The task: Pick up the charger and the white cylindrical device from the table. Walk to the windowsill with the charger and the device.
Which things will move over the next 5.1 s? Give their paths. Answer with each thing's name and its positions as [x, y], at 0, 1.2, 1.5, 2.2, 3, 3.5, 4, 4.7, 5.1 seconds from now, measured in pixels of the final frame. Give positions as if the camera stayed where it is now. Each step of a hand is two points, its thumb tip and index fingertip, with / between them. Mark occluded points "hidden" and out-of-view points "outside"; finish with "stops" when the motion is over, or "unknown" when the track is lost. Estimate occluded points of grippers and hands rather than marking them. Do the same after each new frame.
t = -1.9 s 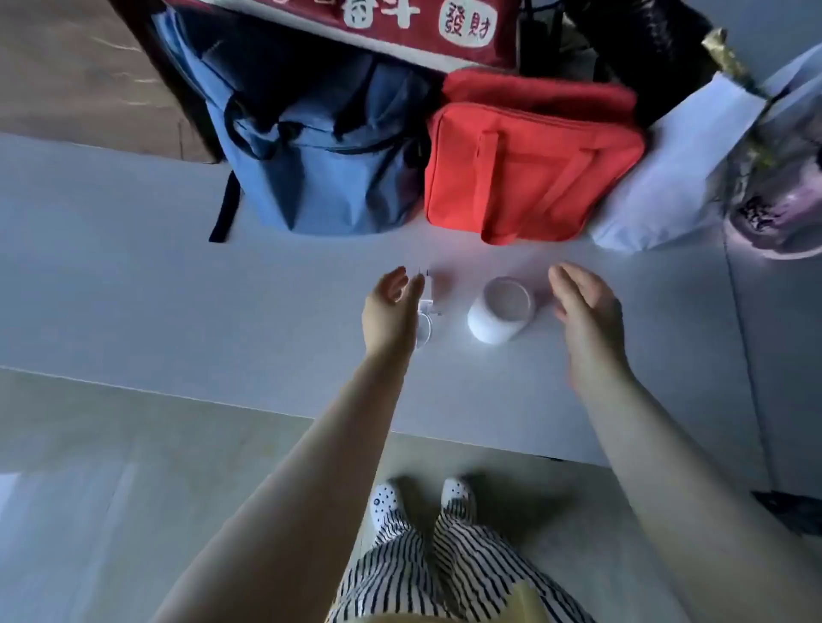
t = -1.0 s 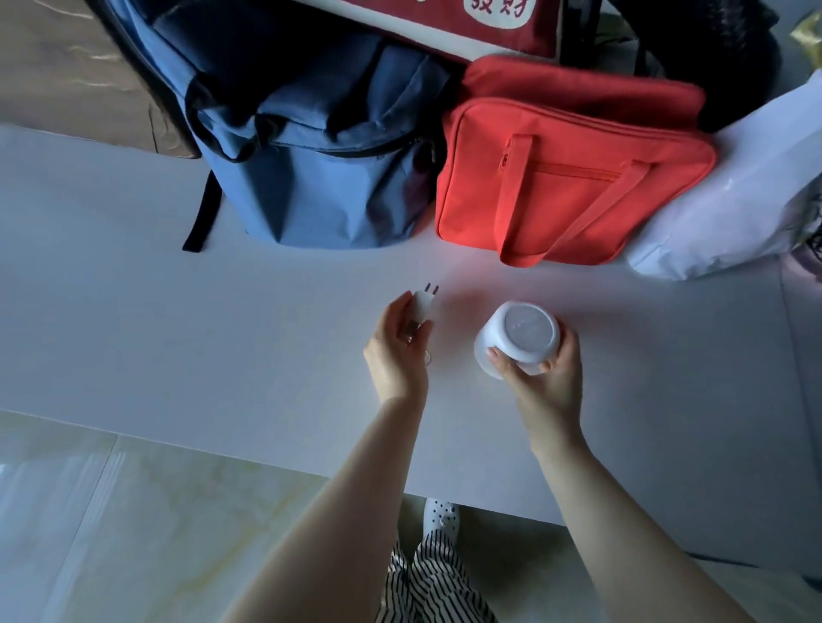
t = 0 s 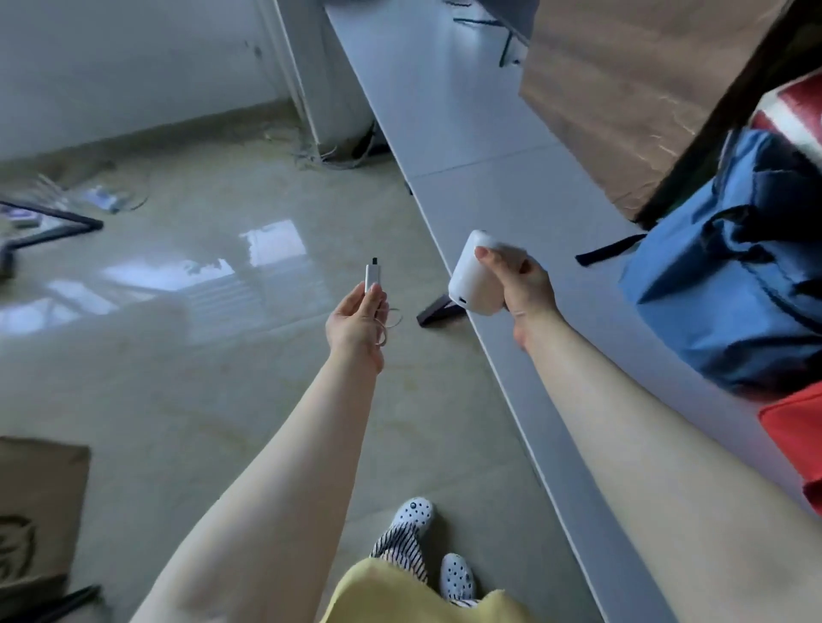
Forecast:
white charger with cable: [372, 279] [146, 188] [138, 166] [109, 88] [67, 26] outside outside outside outside
white cylindrical device: [484, 274] [185, 157] [171, 125] [124, 43] outside outside outside outside outside
left hand: [378, 287]/[375, 283] [147, 190]/[150, 197] [140, 168]/[139, 174] [110, 88]/[111, 96] [68, 25]/[70, 33] outside outside outside outside
right hand: [476, 249]/[489, 249] [211, 152]/[236, 164] [194, 127]/[220, 142] [149, 58]/[176, 77] outside/[132, 19] outside outside outside outside

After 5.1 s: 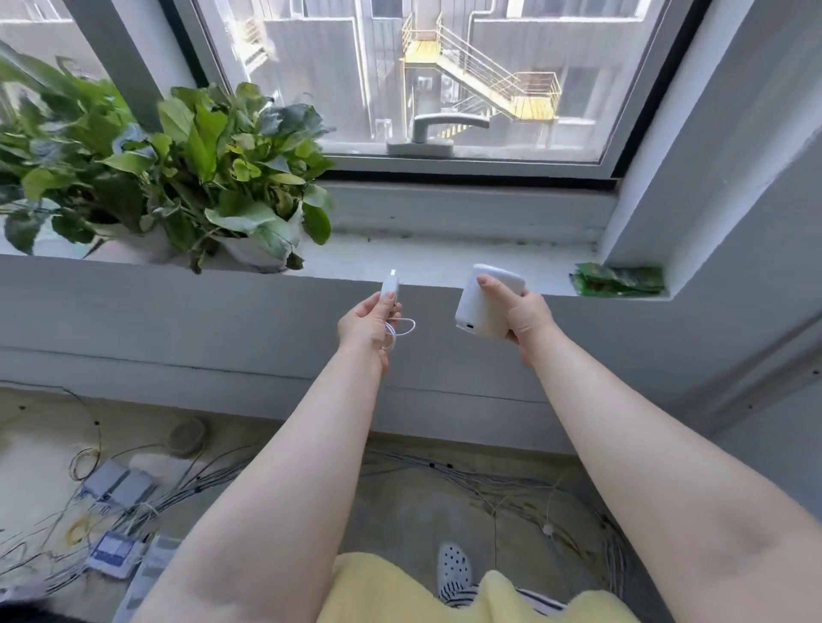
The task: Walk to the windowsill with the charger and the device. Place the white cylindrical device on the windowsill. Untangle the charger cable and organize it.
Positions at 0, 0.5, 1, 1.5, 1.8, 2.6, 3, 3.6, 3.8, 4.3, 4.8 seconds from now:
white charger with cable: [389, 288] [387, 231] [390, 225] [392, 217] [393, 204] [385, 200] [359, 198] [369, 192] [367, 181] [373, 160] [344, 137]
white cylindrical device: [488, 302] [465, 230] [463, 223] [460, 208] stops
left hand: [397, 297]/[388, 296] [390, 238]/[383, 242] [393, 232]/[387, 236] [397, 226]/[392, 229] [400, 214]/[401, 210] [389, 206]/[394, 206] [354, 200]/[371, 202] [370, 193]/[382, 202] [371, 186]/[389, 187] [374, 167]/[393, 167] [352, 152]/[346, 145]
right hand: [481, 278]/[490, 283] [453, 233]/[477, 222] [451, 243]/[482, 220] [466, 231]/[503, 210] [410, 226]/[415, 227] [418, 220]/[411, 226] [455, 184]/[444, 191] [420, 195]/[406, 200] [424, 201]/[416, 206] [423, 191]/[411, 196] [480, 164]/[485, 166]

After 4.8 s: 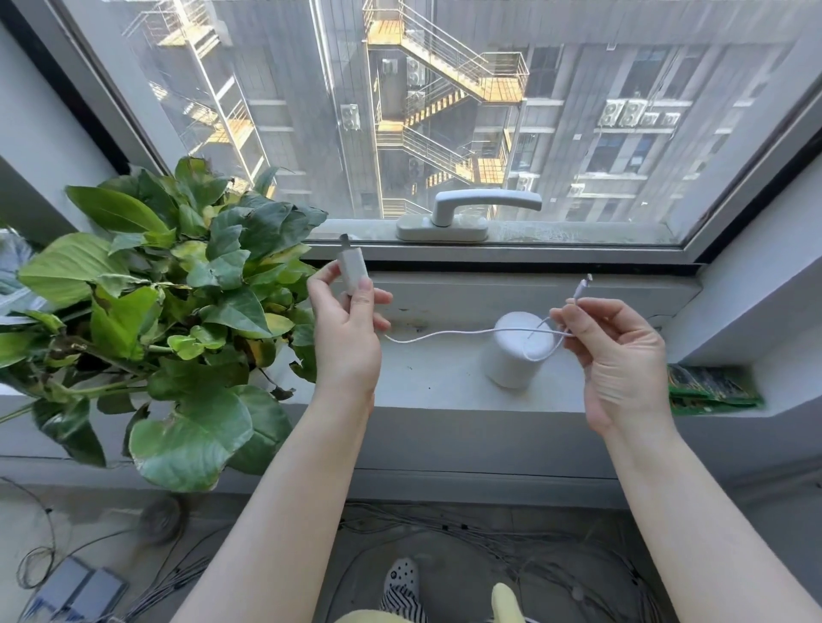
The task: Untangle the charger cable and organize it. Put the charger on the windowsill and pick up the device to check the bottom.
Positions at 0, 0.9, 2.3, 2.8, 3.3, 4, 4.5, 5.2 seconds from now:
white charger with cable: [353, 271] [408, 339] [413, 341] [413, 341] [413, 341] hidden hidden hidden
white cylindrical device: [519, 349] [519, 349] [519, 349] [519, 342] [508, 347] [506, 349] [498, 340] [492, 349]
left hand: [361, 274]/[350, 260] [423, 344]/[405, 345] [500, 350]/[475, 304] [512, 373]/[493, 319] [505, 339]/[491, 335] [485, 313]/[479, 329] [492, 327]/[478, 336] [486, 340]/[460, 350]
right hand: [568, 308]/[571, 305] [445, 348]/[444, 342] [551, 333]/[569, 298] [512, 374]/[523, 323] [513, 338]/[503, 333] [520, 372]/[504, 319] [516, 329]/[494, 317] [507, 333]/[491, 334]

